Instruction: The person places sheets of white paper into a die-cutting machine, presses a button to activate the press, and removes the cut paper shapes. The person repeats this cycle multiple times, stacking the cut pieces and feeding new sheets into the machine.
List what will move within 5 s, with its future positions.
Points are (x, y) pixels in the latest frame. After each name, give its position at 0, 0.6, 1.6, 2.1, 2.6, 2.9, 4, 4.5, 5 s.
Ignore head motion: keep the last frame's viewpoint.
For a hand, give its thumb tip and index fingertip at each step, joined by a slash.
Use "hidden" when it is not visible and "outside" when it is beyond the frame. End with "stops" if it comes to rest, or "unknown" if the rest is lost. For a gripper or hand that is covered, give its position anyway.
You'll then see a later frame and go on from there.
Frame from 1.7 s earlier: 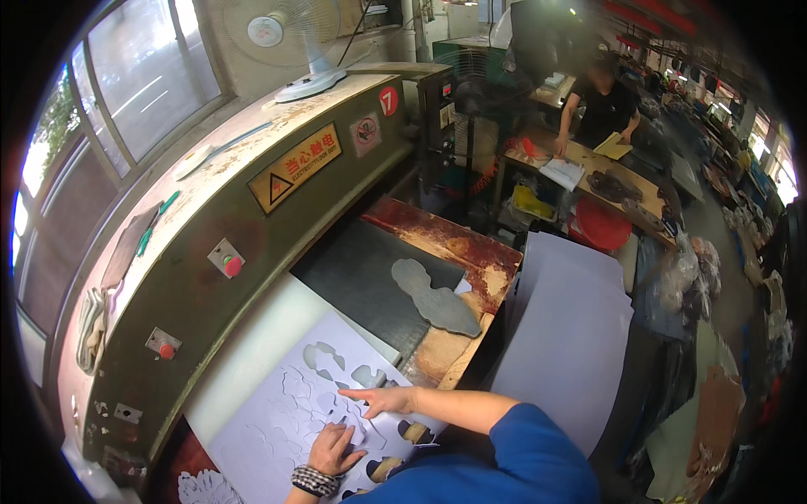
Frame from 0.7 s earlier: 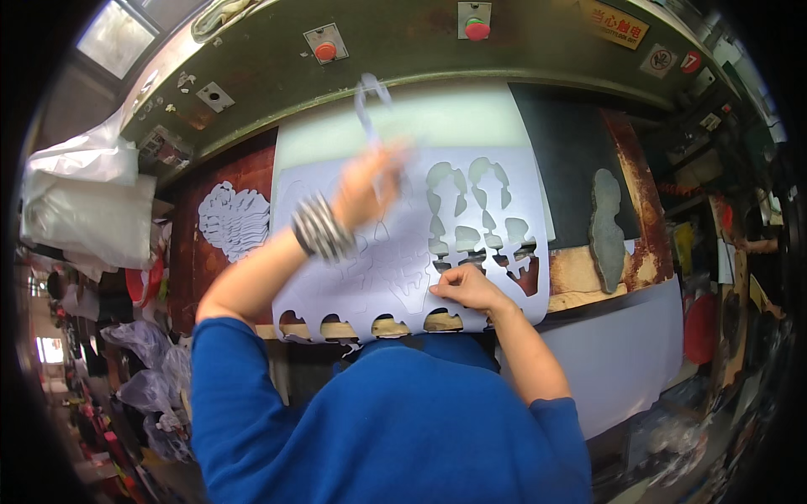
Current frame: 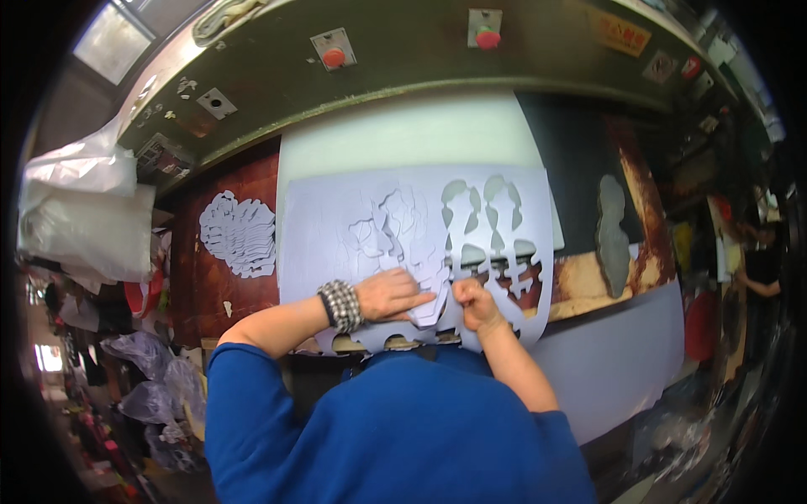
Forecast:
bunch of lavender die-cut shapes: (406, 252) (288, 39) (300, 182) (184, 90) (311, 268) (291, 248) (89, 153) (539, 39) (603, 192)
perforated lavender sheet: (422, 246) (410, 255) (412, 258) (398, 255) (404, 257) (407, 258) (410, 265) stops
left hand: (415, 316)/(431, 291) outside (272, 174)/(280, 191) (125, 65)/(138, 68) (310, 329)/(322, 317) (280, 269)/(282, 268) unknown
right hand: (461, 294)/(466, 303) (430, 319)/(436, 318) (389, 320)/(396, 327) (370, 328)/(375, 321) (344, 327)/(348, 334) (339, 322)/(348, 332) (343, 291)/(338, 217) (522, 238)/(571, 167) (592, 289)/(606, 260)

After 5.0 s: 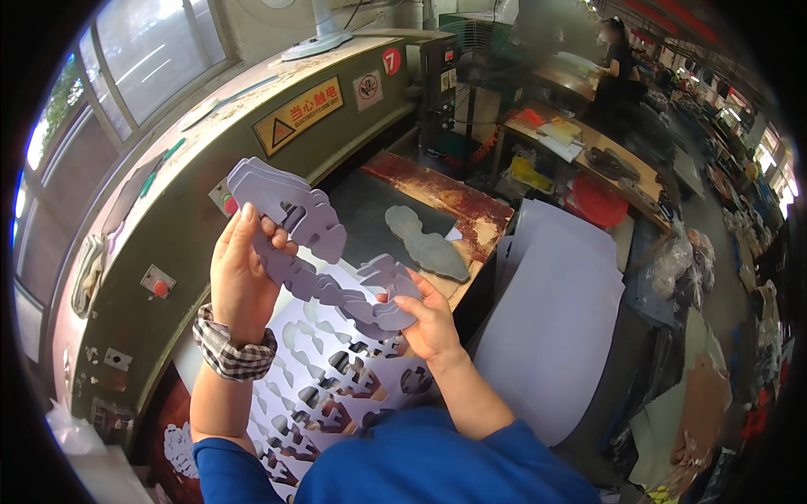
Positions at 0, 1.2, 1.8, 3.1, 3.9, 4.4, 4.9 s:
perforated lavender sheet: (330, 378) (330, 378) (329, 364) (513, 375) outside outside outside
left hand: (244, 204)/(261, 215) (172, 422)/(181, 413) (244, 482)/(233, 475) (417, 335)/(422, 345) outside outside (504, 447)/(498, 447)
right hand: (398, 299)/(396, 271) (318, 370)/(314, 353) (403, 312)/(410, 299) (616, 427)/(617, 422) unknown

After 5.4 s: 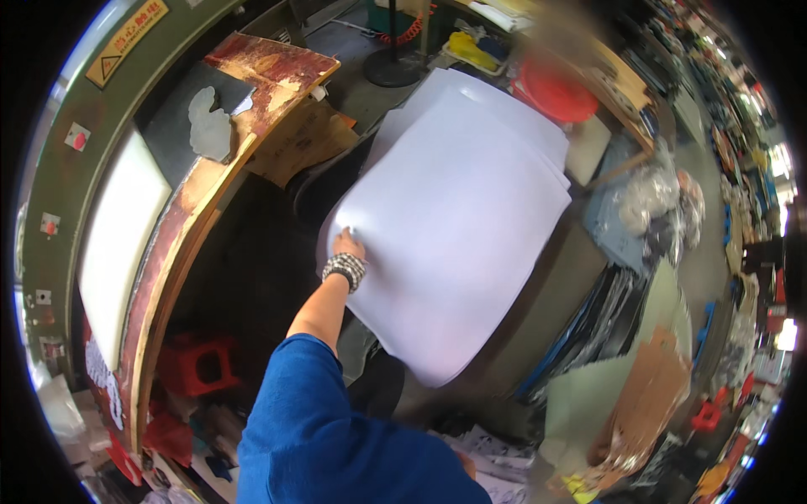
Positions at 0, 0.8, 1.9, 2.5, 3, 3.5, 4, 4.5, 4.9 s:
uncut lavender sheets: (451, 233) (451, 233) (455, 217) (445, 210) (436, 224) (438, 219) (438, 204) (435, 191) (462, 215)
left hand: (358, 243)/(348, 231) (346, 239)/(325, 228) (333, 226)/(314, 232) (327, 204)/(320, 187) (319, 254)/(305, 243) (312, 254)/(310, 262) (487, 263)/(460, 276) (435, 222)/(434, 228) (410, 191)/(401, 174)
right hand: (449, 458)/(457, 451) (488, 408)/(493, 405) (469, 372)/(469, 373) (490, 320)/(502, 320) (425, 284)/(456, 252) (427, 281)/(457, 250) (476, 232)/(471, 240) (431, 205)/(445, 212) (481, 239)/(487, 253)

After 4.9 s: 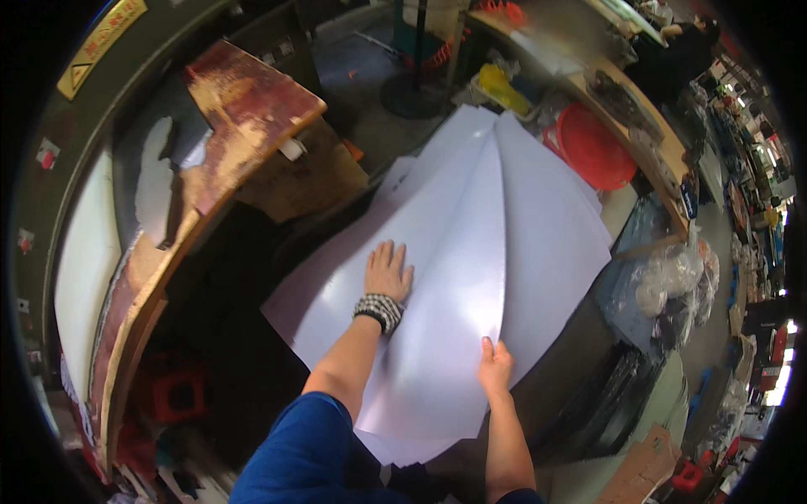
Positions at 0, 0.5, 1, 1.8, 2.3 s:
uncut lavender sheets: (467, 296) (512, 346) (514, 386) (511, 424) (507, 405)
right hand: (483, 340)/(487, 354) (531, 454)/(527, 460) (531, 499)/outside outside outside

